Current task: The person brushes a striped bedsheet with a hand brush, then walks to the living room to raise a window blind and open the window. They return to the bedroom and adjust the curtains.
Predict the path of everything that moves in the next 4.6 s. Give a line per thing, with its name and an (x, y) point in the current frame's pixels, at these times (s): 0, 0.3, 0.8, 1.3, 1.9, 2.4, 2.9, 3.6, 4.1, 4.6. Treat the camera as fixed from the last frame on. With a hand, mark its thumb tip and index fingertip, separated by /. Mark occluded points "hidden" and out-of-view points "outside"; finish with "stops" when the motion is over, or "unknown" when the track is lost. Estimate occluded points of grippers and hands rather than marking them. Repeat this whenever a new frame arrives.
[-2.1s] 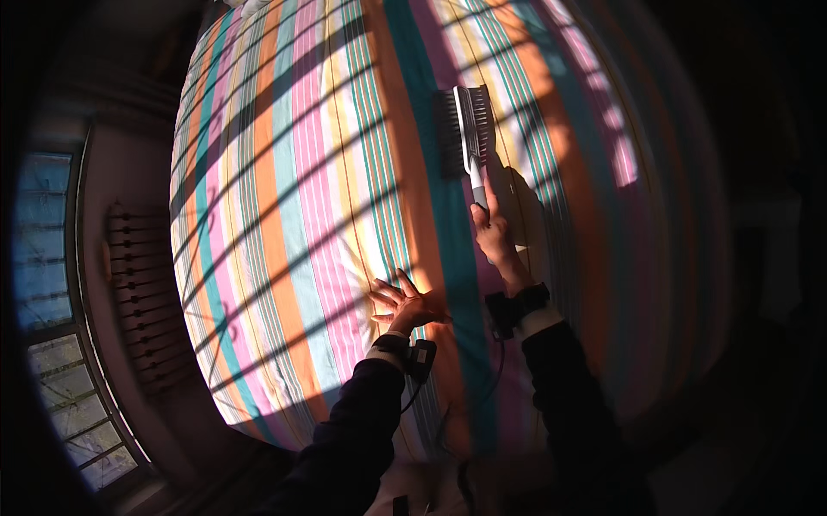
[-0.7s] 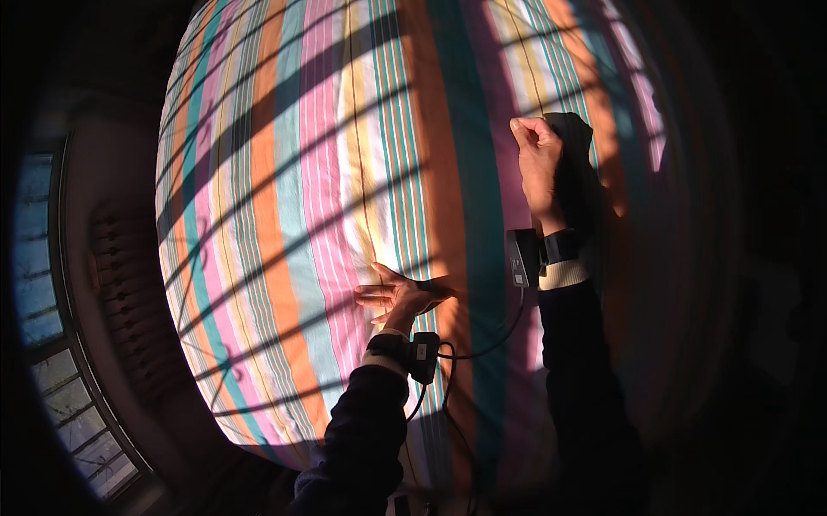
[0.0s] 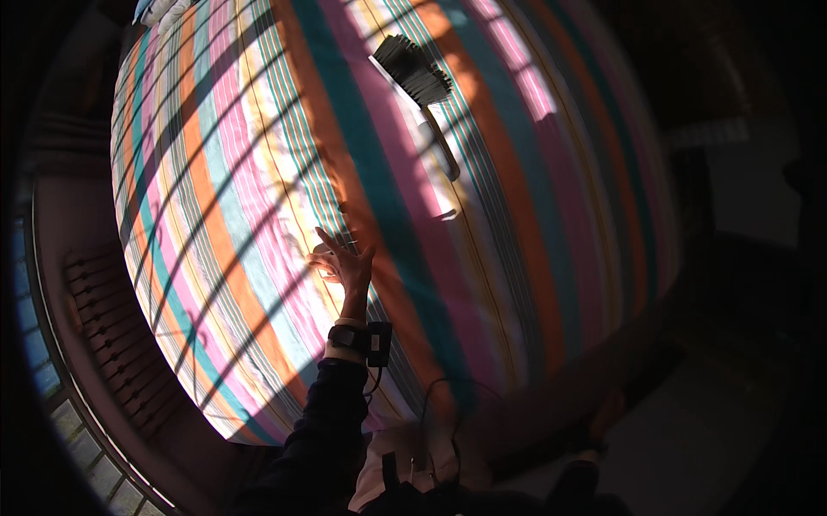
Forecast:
grey hand brush with black bristles: (419, 88) (419, 88) (419, 88) (421, 80) (305, 63) (607, 318) (506, 352) (600, 382) (599, 305) (639, 277)
left hand: (373, 248)/(319, 229) (490, 326)/(470, 285) (488, 334)/(480, 307) (320, 251)/(302, 260) (356, 262)/(321, 253) (377, 266)/(348, 241) (392, 420)/(373, 399) (379, 405)/(365, 389) (534, 341)/(523, 322) (516, 342)/(521, 327)
right hand: (611, 392)/(612, 385) (600, 386)/(609, 382) (572, 341)/(590, 330) (416, 131)/(428, 104) (309, 90)/(310, 76) (578, 324)/(575, 315) (495, 401)/(507, 380) (580, 406)/(591, 394) (610, 350)/(616, 329) (654, 317)/(660, 293)

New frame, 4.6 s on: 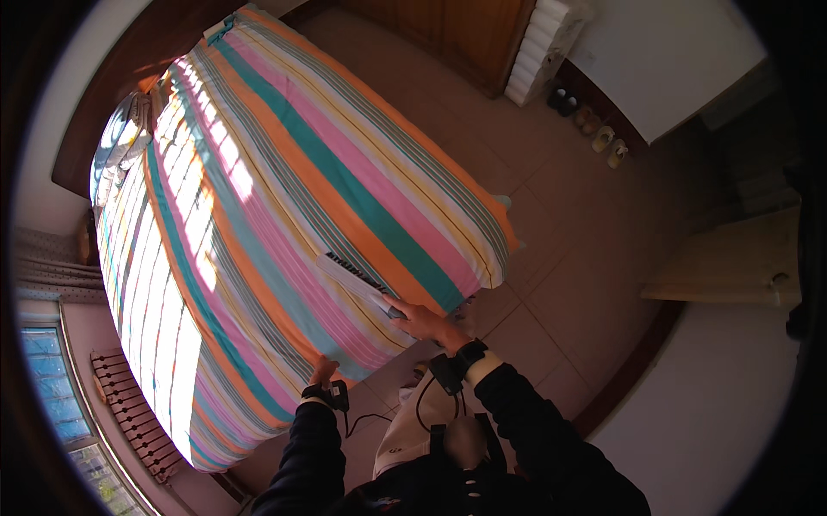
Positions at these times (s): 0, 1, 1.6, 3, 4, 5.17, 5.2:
grey hand brush with black bristles: (359, 283) (536, 68) outside outside (223, 17) (225, 53) (226, 54)
left hand: (337, 371)/(337, 358) (451, 113)/(448, 117) unknown
right hand: (398, 318)/(393, 289) (562, 89)/(551, 83) outside outside (244, 5)/(236, 12) (247, 14)/(244, 19) (248, 14)/(244, 19)

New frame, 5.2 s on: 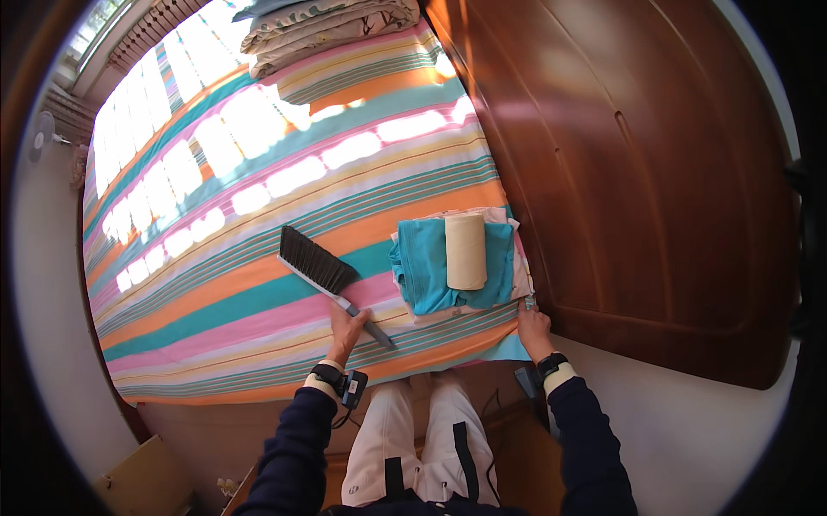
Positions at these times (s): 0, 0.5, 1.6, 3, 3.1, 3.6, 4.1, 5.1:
grey hand brush with black bristles: (326, 276) (343, 258) (335, 68) (485, 181) (491, 188) (454, 132) (404, 176) (461, 262)
folded teal clothes bundle with paper roll: (459, 262) (459, 262) (459, 262) (458, 265) (459, 263) (430, 195) (407, 172) (407, 172)
left hand: (366, 309)/(349, 302) (393, 297)/(393, 294) (381, 282)/(324, 257) (428, 276)/(420, 274) (439, 272)/(432, 269) (442, 211)/(428, 191) (355, 219)/(356, 216) (367, 381)/(361, 374)
right hand: (526, 317)/(525, 302) (414, 323)/(411, 294) (360, 92)/(359, 92) (494, 256)/(507, 237) (491, 262)/(504, 247) (452, 195)/(462, 183) (433, 249)/(446, 247) (490, 334)/(498, 328)

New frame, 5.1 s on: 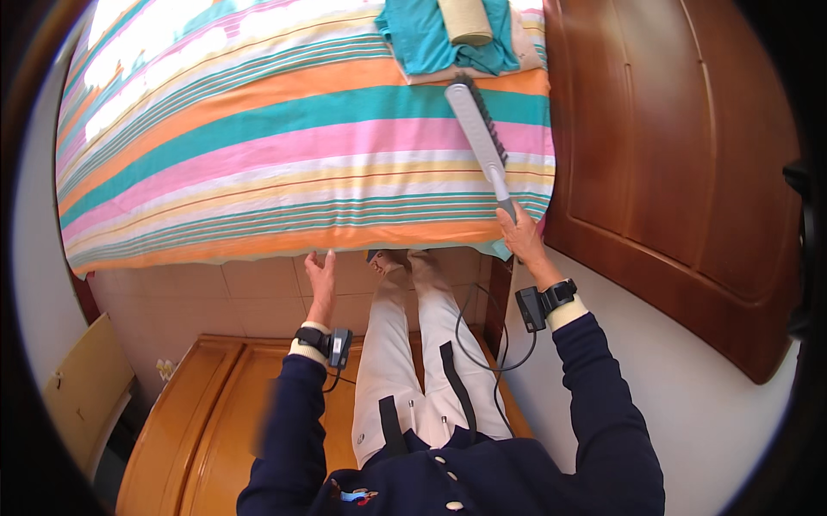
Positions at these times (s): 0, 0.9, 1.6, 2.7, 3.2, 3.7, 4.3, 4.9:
grey hand brush with black bristles: (482, 138) (326, 88) (181, 249) (139, 116) (117, 172) (118, 70) (104, 128) (78, 184)
left hand: (332, 254)/(326, 246) (329, 256)/(330, 255) (264, 258)/(264, 252) (213, 212)/(180, 204) (208, 220)/(186, 207) (141, 208)/(123, 199) (143, 180)/(120, 179) (149, 178)/(133, 168)
right hand: (493, 227)/(500, 225) (345, 144)/(346, 118) (215, 247)/(211, 227) (168, 135)/(171, 120) (136, 192)/(141, 180) (130, 93)/(138, 90) (118, 120)/(124, 110) (89, 172)/(91, 165)

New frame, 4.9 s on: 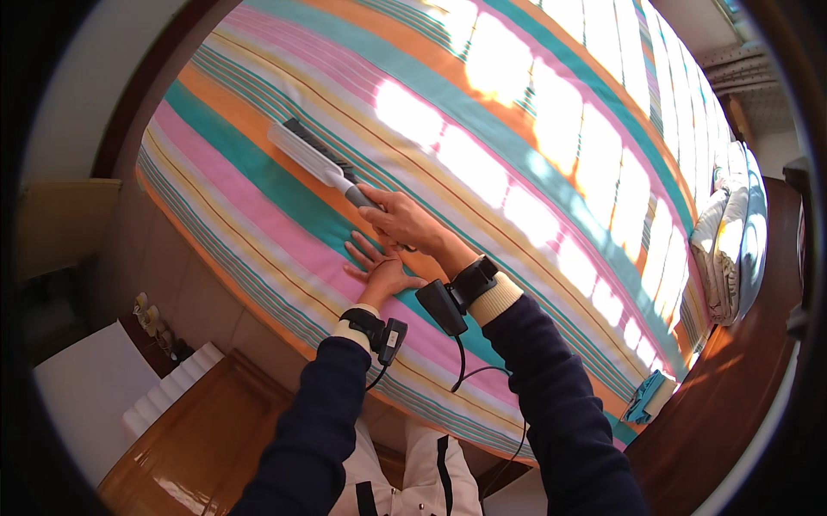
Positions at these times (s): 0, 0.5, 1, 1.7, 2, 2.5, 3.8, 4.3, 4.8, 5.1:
grey hand brush with black bristles: (318, 160) (471, 202) (283, 241) (167, 169) (389, 23) (326, 28) (173, 61) (245, 37) (137, 181) (134, 107)
left hand: (427, 290)/(396, 230) (317, 327)/(298, 299) (236, 318)/(230, 306) (220, 242)/(220, 226) (247, 165)/(235, 131) (269, 166)/(245, 122) (273, 168)/(254, 125) (200, 172)/(193, 152) (163, 239)/(173, 246) (155, 236)/(169, 241)
right hand: (378, 200)/(373, 173) (444, 258)/(459, 240) (267, 305)/(284, 281) (188, 203)/(200, 189) (375, 84)/(379, 84) (336, 67)/(346, 63) (205, 62)/(211, 62) (237, 73)/(250, 67) (136, 205)/(150, 195) (130, 150)/(141, 137)

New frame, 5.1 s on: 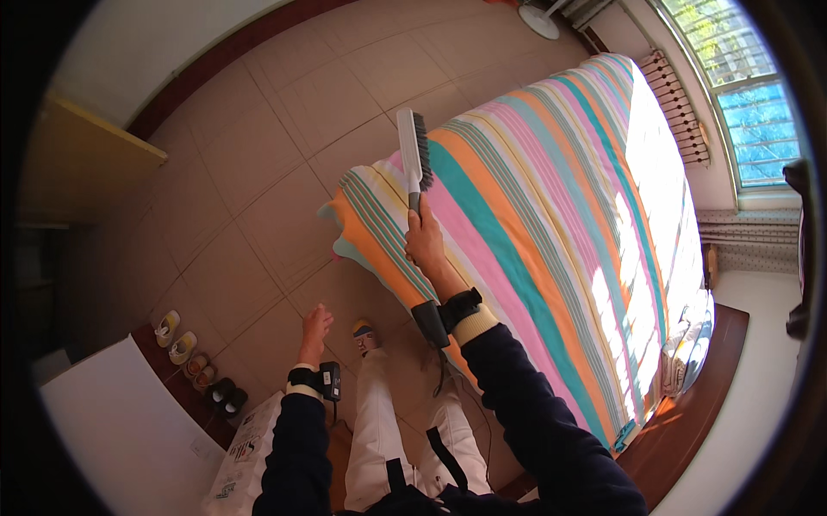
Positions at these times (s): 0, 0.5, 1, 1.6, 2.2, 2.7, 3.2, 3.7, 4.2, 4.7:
grey hand brush with black bristles: (415, 157) (513, 125) (463, 136) (389, 254) (520, 402) (553, 450) (552, 492) (584, 465) (600, 473) (611, 488)
left hand: (322, 303)/(324, 306) (337, 269)/(333, 266) (341, 246)/(340, 246) (313, 222)/(312, 221) (459, 314)/(453, 312) (534, 401)/(526, 394) (570, 397)/(564, 394) (594, 434)/(588, 430) (600, 447)/(593, 443) (609, 447)/(602, 441)
right hand: (409, 226)/(414, 209) (518, 168)/(514, 159) (458, 168)/(457, 164) (420, 312)/(420, 285) (495, 430)/(495, 415) (529, 478)/(530, 465) (544, 495)/(541, 491) (571, 489)/(569, 481) (586, 493)/(585, 486) (599, 501)/(597, 497)

